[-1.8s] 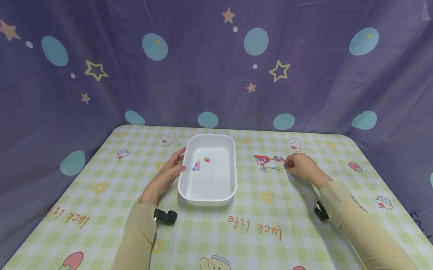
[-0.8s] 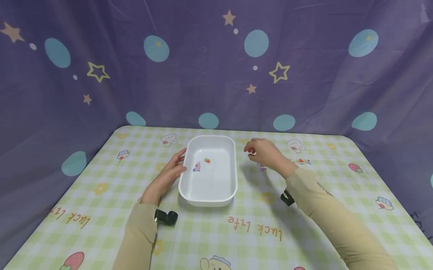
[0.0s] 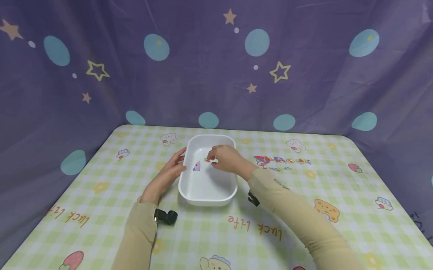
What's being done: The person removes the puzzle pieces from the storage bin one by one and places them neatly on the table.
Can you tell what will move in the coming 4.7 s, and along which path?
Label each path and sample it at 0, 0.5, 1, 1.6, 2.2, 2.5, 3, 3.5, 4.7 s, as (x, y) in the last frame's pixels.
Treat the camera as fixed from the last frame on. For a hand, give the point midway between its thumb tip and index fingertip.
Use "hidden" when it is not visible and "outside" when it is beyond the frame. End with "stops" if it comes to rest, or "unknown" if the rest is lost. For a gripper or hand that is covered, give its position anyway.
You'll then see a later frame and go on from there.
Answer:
pink and purple puzzle piece: (197, 167) (197, 167) (198, 169) (199, 169) (198, 172) (198, 173) (202, 173) (207, 170) (243, 158)
right hand: (206, 162) (196, 169) (194, 171) (196, 171) (194, 173) (195, 174) (200, 173) (204, 169) (239, 159)

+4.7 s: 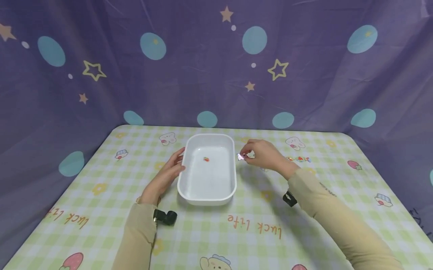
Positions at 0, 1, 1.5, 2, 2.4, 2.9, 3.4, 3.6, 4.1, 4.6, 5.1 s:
pink and purple puzzle piece: (242, 157) (277, 162) (292, 164) (298, 166) (298, 167) hidden hidden hidden (299, 168) stops
right hand: (238, 157) (275, 162) (289, 164) (295, 167) (295, 169) (286, 162) (261, 153) (252, 151) (229, 149) (212, 153) (203, 158)

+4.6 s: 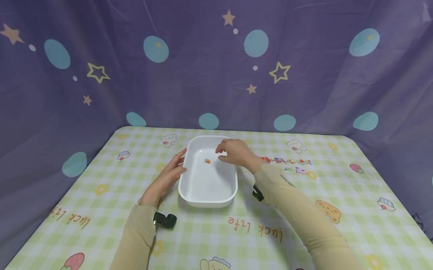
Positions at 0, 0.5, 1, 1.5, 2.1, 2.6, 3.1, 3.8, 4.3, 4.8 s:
small orange puzzle piece: (208, 161) (208, 161) (208, 161) (207, 163) (208, 167) (210, 167) (217, 161) (229, 153) (245, 154) (270, 158)
right hand: (213, 155) (205, 160) (203, 161) (203, 165) (205, 168) (207, 169) (211, 164) (224, 156) (240, 154) (265, 158)

